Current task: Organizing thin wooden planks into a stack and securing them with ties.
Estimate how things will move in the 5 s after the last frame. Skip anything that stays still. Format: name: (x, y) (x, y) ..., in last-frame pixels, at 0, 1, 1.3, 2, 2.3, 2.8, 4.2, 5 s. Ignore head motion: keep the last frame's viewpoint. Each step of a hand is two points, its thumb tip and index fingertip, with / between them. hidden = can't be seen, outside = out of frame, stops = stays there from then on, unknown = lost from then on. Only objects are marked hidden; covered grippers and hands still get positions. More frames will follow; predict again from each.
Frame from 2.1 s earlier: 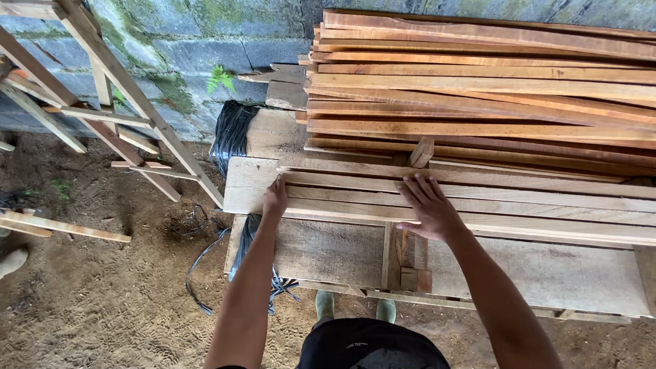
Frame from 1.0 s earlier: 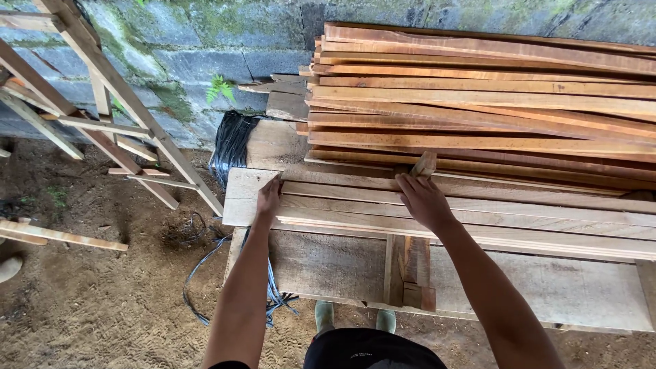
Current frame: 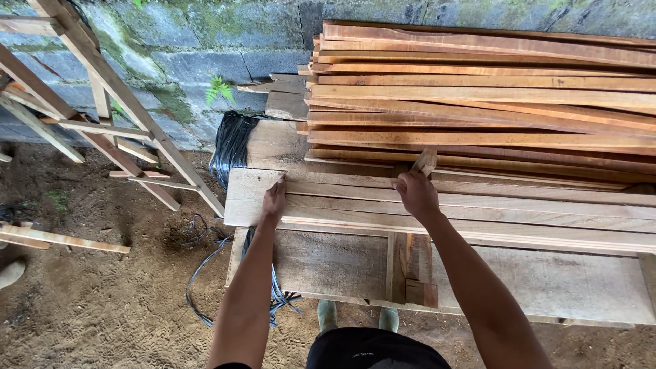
left hand: (282, 179)/(286, 177) (363, 208)/(359, 174) (339, 224)/(348, 177) (397, 230)/(401, 182) (393, 228)/(396, 179) (392, 227)/(398, 179) (434, 231)/(451, 184) (427, 228)/(450, 178)
right hand: (397, 189)/(399, 179) (405, 227)/(408, 187) (428, 224)/(437, 182) (428, 229)/(440, 187) (451, 231)/(455, 185) (453, 231)/(460, 184) (466, 232)/(476, 188) (623, 228)/(601, 194)

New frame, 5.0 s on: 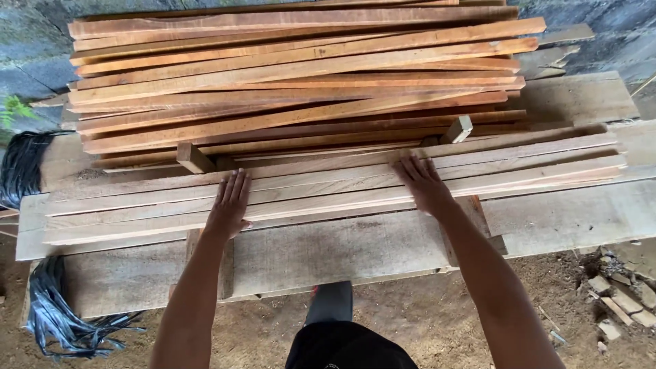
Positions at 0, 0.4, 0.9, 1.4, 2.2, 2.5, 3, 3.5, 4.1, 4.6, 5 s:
left hand: (247, 226)/(248, 175) (270, 224)/(252, 170) (281, 221)/(262, 174) (299, 219)/(286, 169) (314, 218)/(313, 168) (256, 225)/(243, 174) stops
right hand: (421, 193)/(394, 165) (418, 196)/(395, 165) (393, 204)/(392, 167) (372, 206)/(374, 161) (345, 214)/(339, 166) (391, 207)/(394, 155) (396, 203)/(401, 161) stops

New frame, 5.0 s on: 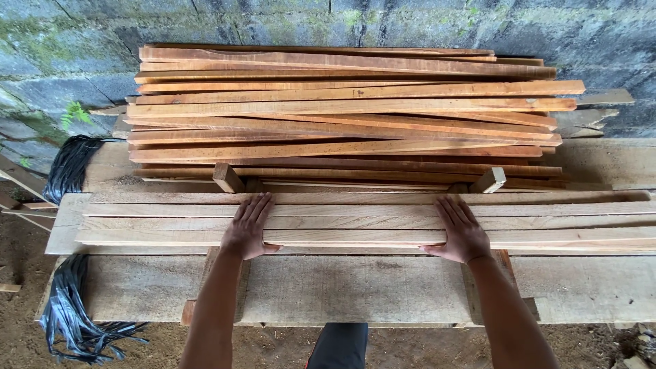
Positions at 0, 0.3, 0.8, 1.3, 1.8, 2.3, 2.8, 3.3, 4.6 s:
bunch of pale thin wooden planks: (364, 237) (365, 235) (364, 233) (363, 230) (361, 230) (360, 235) (364, 245) (362, 253) (361, 255)
left hand: (278, 252)/(273, 200) (276, 251)/(273, 200) (278, 244)/(282, 206) (265, 239)/(282, 204) (267, 236)/(284, 202) (264, 233)/(282, 209) (264, 240)/(280, 217) (263, 250)/(278, 228) (270, 266)/(274, 250)
right hand: (423, 245)/(435, 203) (423, 245)/(437, 206) (430, 249)/(429, 211) (438, 236)/(433, 205) (438, 236)/(437, 203) (440, 246)/(439, 209) (444, 253)/(443, 216) (445, 258)/(444, 226) (439, 270)/(441, 254)

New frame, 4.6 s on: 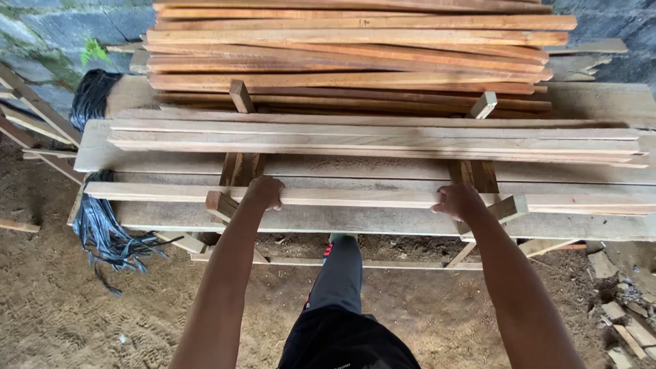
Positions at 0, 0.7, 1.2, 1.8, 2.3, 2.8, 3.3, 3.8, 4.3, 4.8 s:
bunch of pale thin wooden planks: (364, 197) (366, 201) (372, 203) (368, 210) stops
left hand: (279, 207)/(282, 193) (328, 215)/(321, 201) (355, 201)/(346, 200) (293, 199)/(280, 199) (291, 183)/(291, 192) (290, 182)/(291, 188) (278, 155)/(259, 163) (282, 146)/(279, 160) stops
right hand: (437, 210)/(439, 196) (370, 208)/(389, 198) (391, 190)/(411, 202) (430, 193)/(452, 214) (439, 195)/(448, 208) (438, 198)/(446, 209) (436, 157)/(441, 171) (452, 148)/(447, 163) stops

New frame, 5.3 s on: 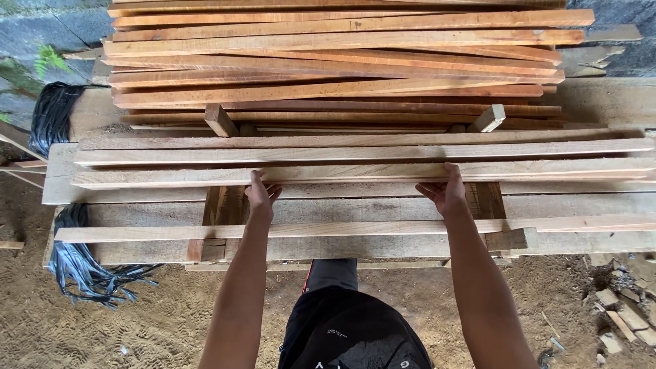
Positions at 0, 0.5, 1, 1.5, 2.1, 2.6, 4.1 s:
bunch of pale thin wooden planks: (361, 172) (362, 176) (362, 176) (362, 170) (363, 168) (358, 170) (353, 184)
left hand: (262, 169)/(257, 183) (263, 173)/(258, 186) (258, 167)/(232, 174) (267, 172)/(264, 160) (271, 176)/(262, 170) (263, 183)/(259, 171) (267, 196)/(260, 182)
right hand: (448, 162)/(442, 172) (449, 162)/(444, 172) (473, 155)/(484, 160) (418, 166)/(426, 156) (421, 174)/(429, 169) (426, 173)/(432, 158) (421, 195)/(427, 185)

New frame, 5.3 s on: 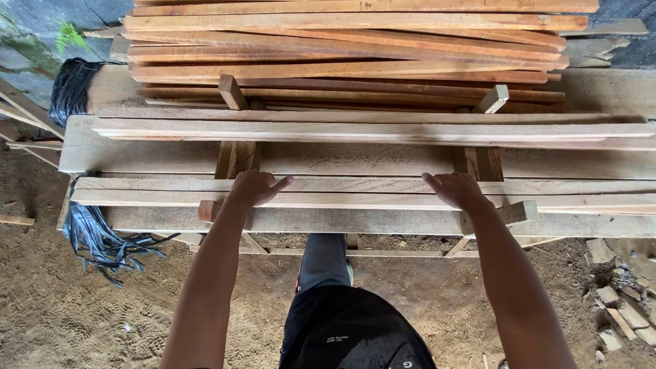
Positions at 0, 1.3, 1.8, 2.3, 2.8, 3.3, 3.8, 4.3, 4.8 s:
left hand: (292, 178)/(272, 190) (259, 178)/(254, 192) (261, 178)/(254, 196) (259, 179)/(254, 193) (267, 176)/(257, 185) (273, 174)/(264, 183) (289, 153)/(279, 177) (286, 138)/(289, 151) (285, 130)/(289, 146)
right hand: (423, 175)/(435, 192) (439, 174)/(451, 196) (440, 178)/(448, 201) (446, 180)/(449, 196) (444, 179)/(455, 184) (442, 181)/(448, 189) (429, 161)/(440, 178) (452, 135)/(441, 151) (452, 134)/(438, 152)

